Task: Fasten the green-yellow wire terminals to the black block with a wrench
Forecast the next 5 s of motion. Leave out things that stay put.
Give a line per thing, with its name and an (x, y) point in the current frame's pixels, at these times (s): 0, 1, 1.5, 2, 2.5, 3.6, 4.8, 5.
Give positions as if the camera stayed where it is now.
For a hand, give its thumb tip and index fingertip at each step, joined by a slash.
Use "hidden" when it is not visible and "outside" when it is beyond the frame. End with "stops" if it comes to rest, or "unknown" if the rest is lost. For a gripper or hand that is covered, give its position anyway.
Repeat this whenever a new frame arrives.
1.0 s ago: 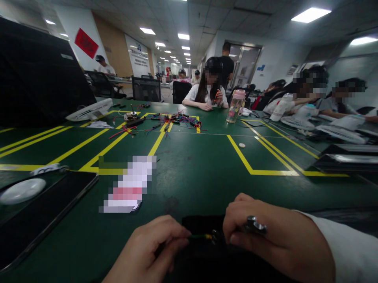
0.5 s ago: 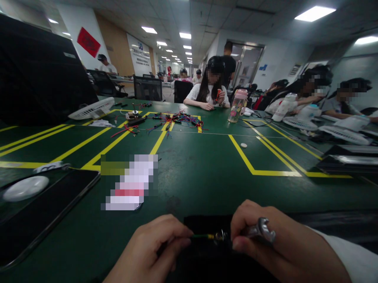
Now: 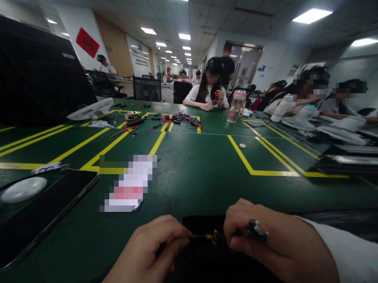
silver wrench: (254, 229) (255, 229) (258, 221) (256, 226) (254, 229) (252, 228) stops
right hand: (234, 240)/(235, 251) (234, 236)/(231, 246) (236, 228)/(238, 241) (237, 233)/(236, 244) (232, 233)/(230, 244) (231, 234)/(229, 245) (229, 233)/(231, 244) (228, 231)/(230, 243)

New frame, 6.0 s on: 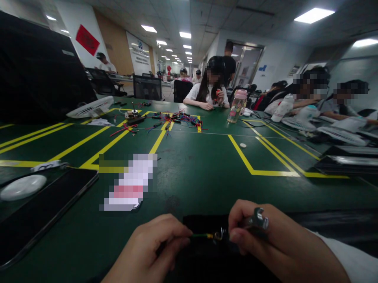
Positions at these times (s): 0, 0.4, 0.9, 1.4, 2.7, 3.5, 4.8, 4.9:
silver wrench: (255, 221) (251, 227) (252, 213) (252, 228) (249, 226) (259, 216) (256, 218) (255, 220)
right hand: (230, 229)/(234, 241) (228, 231)/(229, 242) (231, 222)/(234, 237) (228, 237)/(233, 250) (228, 231)/(230, 243) (235, 221)/(239, 238) (230, 221)/(233, 234) (227, 225)/(232, 239)

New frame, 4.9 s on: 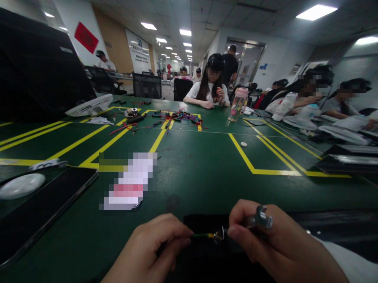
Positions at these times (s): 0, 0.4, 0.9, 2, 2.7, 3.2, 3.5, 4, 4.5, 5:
silver wrench: (258, 220) (260, 220) (255, 225) (261, 226) (252, 226) (259, 215) (252, 220) (257, 204) (266, 226) (256, 229)
right hand: (229, 225)/(233, 239) (231, 226)/(235, 240) (232, 228)/(228, 240) (239, 234)/(240, 238) (240, 236)/(233, 244) (236, 225)/(239, 231) (233, 229)/(232, 235) (238, 221)/(238, 227) (250, 231)/(243, 232) (243, 236)/(235, 243)

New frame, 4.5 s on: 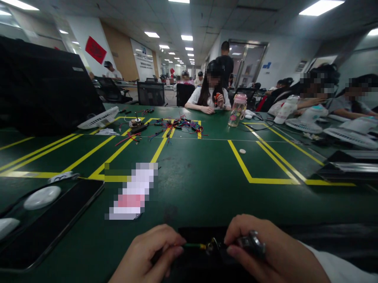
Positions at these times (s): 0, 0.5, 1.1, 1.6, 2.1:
silver wrench: (249, 241) (240, 244) (241, 243) (242, 242) (235, 237)
right hand: (235, 245)/(228, 247) (228, 251)/(220, 257) unknown

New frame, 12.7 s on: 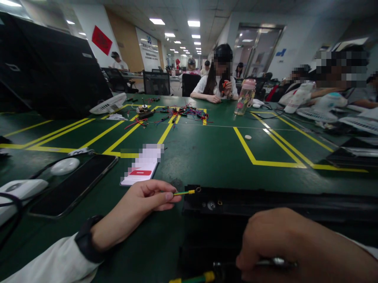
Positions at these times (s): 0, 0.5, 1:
silver wrench: (269, 263) (273, 271) (278, 280)

